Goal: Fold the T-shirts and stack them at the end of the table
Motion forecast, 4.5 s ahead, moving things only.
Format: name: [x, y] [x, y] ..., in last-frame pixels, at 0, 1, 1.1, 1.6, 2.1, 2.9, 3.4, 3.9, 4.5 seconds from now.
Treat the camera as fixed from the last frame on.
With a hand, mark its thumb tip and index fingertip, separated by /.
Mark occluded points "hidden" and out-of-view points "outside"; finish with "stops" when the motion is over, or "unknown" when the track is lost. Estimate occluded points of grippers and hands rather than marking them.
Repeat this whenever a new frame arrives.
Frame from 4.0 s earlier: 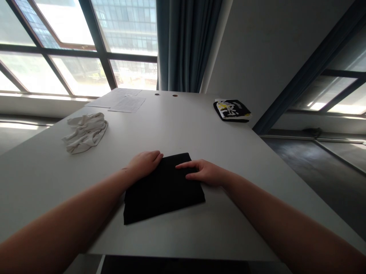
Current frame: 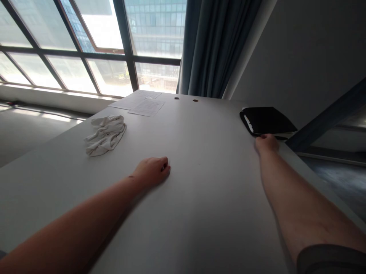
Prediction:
white T-shirt: [106, 135] [142, 149] [147, 151] [170, 163] [176, 167] [192, 181] [186, 183] [191, 190] [189, 191]
right hand: [260, 139]/[257, 137] [210, 194]/[201, 178] [203, 202]/[193, 181] [208, 194]/[198, 184] [207, 191]/[205, 184] [233, 170]/[225, 168] [207, 195]/[210, 199] unknown

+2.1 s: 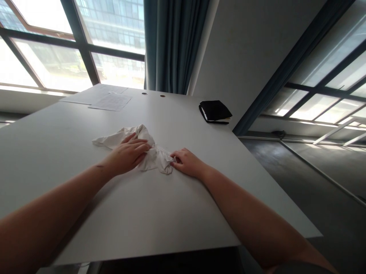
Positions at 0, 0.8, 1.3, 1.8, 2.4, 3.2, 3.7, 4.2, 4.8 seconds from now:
white T-shirt: [142, 147] [156, 155] [150, 157] [154, 161] [151, 161] [152, 157] [150, 157] [150, 159] [145, 154]
left hand: [145, 154]/[149, 154] [154, 163]/[158, 159] [145, 152]/[145, 152] [148, 154]/[144, 156] [142, 151]/[140, 154] [139, 148]/[138, 147] [138, 149]/[138, 146] [143, 151]/[144, 155] [133, 144]/[130, 148]
right hand: [171, 164]/[169, 160] [189, 146]/[185, 146] [169, 165]/[172, 167] unknown

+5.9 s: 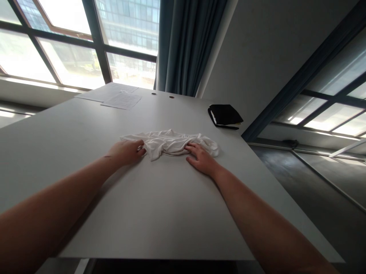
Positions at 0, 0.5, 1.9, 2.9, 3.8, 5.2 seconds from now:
white T-shirt: [170, 144] [157, 138] [176, 150] [163, 148] [159, 168] [165, 175]
left hand: [145, 150]/[142, 148] [129, 140]/[122, 144] [157, 165]/[159, 168] [116, 131]/[114, 132] [146, 149]/[149, 142] [149, 165]/[152, 167]
right hand: [188, 158]/[184, 148] [193, 151]/[190, 152] [177, 174]/[172, 166] [176, 184]/[166, 167] [164, 221]/[157, 222] [197, 152]/[194, 166]

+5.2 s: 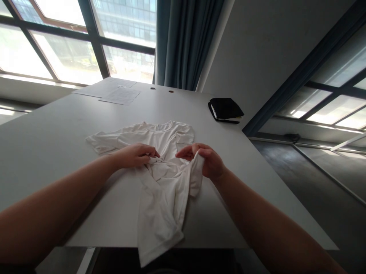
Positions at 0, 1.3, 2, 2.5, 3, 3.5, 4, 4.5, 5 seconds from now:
white T-shirt: [165, 169] [164, 174] [166, 177] stops
left hand: [149, 160]/[152, 162] [140, 143]/[143, 135] [121, 133]/[112, 132] [125, 128]/[117, 128] unknown
right hand: [196, 146]/[194, 160] [181, 157]/[179, 155] [185, 158]/[187, 157] [182, 161]/[187, 162] [183, 160]/[186, 162] [183, 160]/[187, 162] [186, 161]/[187, 162] [187, 159]/[179, 152] [179, 162]/[181, 162]

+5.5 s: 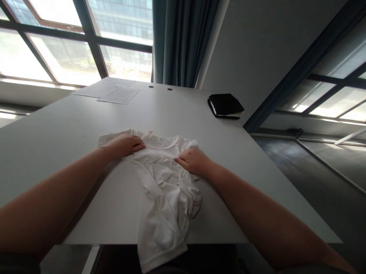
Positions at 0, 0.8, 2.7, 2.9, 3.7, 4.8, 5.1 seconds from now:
white T-shirt: [164, 177] [165, 177] [165, 172] [164, 172] [165, 171] [167, 152] [168, 149]
right hand: [175, 159]/[181, 164] [199, 148]/[200, 151] [205, 140]/[209, 134] [205, 140]/[209, 134] [204, 138]/[206, 128] [194, 127]/[198, 122] [193, 127]/[193, 122]

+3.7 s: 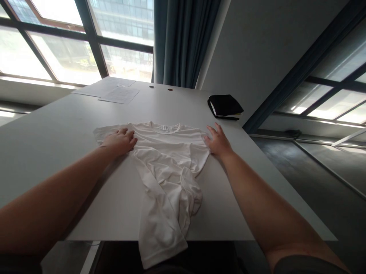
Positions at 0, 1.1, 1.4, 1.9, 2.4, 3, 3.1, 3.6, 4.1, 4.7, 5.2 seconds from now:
white T-shirt: [165, 170] [168, 151] [168, 148] [167, 147] [167, 146] [164, 149] [164, 149] [168, 148] [170, 163] [167, 161] [167, 162]
left hand: [137, 139]/[135, 132] [139, 124]/[137, 118] [139, 121]/[138, 117] [158, 118]/[153, 121] [159, 149]/[155, 153] [168, 191]/[174, 181] [167, 192]/[168, 190] [134, 159]/[138, 167] [143, 197]/[132, 220] [139, 219]/[131, 212] [136, 225]/[138, 230]
right hand: [204, 138]/[206, 128] [194, 127]/[198, 123] [194, 127]/[193, 122] [184, 109]/[185, 113] [185, 146]/[191, 150] [176, 174]/[173, 159] [181, 166]/[180, 162] [199, 174]/[218, 173] [195, 187]/[196, 187] [205, 222]/[206, 220] [209, 228]/[211, 224]

